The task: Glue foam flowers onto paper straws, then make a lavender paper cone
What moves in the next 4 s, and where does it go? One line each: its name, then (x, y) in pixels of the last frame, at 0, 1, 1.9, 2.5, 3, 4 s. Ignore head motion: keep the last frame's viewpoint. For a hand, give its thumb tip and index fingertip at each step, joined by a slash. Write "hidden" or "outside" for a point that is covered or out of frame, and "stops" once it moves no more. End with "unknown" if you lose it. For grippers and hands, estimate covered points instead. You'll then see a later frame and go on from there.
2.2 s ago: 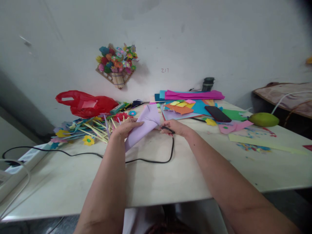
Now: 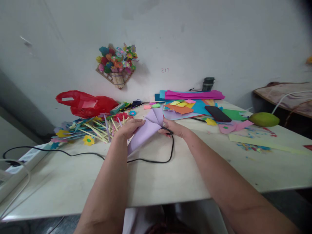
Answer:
lavender paper cone: (144, 133) (145, 134) (143, 131) (140, 131) (138, 126) (139, 117)
black-handled scissors: (164, 123) (165, 123) (172, 119) (178, 122) (183, 128) (183, 128)
lavender paper scrap: hidden hidden (160, 128) (160, 128) (157, 120) (200, 119)
left hand: (146, 123)/(146, 125) (149, 123)/(148, 126) (146, 119)/(147, 121) (143, 127)/(148, 119) (142, 118)/(141, 111) (146, 113)/(137, 105)
right hand: (158, 132)/(158, 126) (157, 133)/(158, 127) (167, 121)/(170, 119) (179, 126)/(180, 124) (162, 121)/(165, 121) (171, 114)/(170, 116)

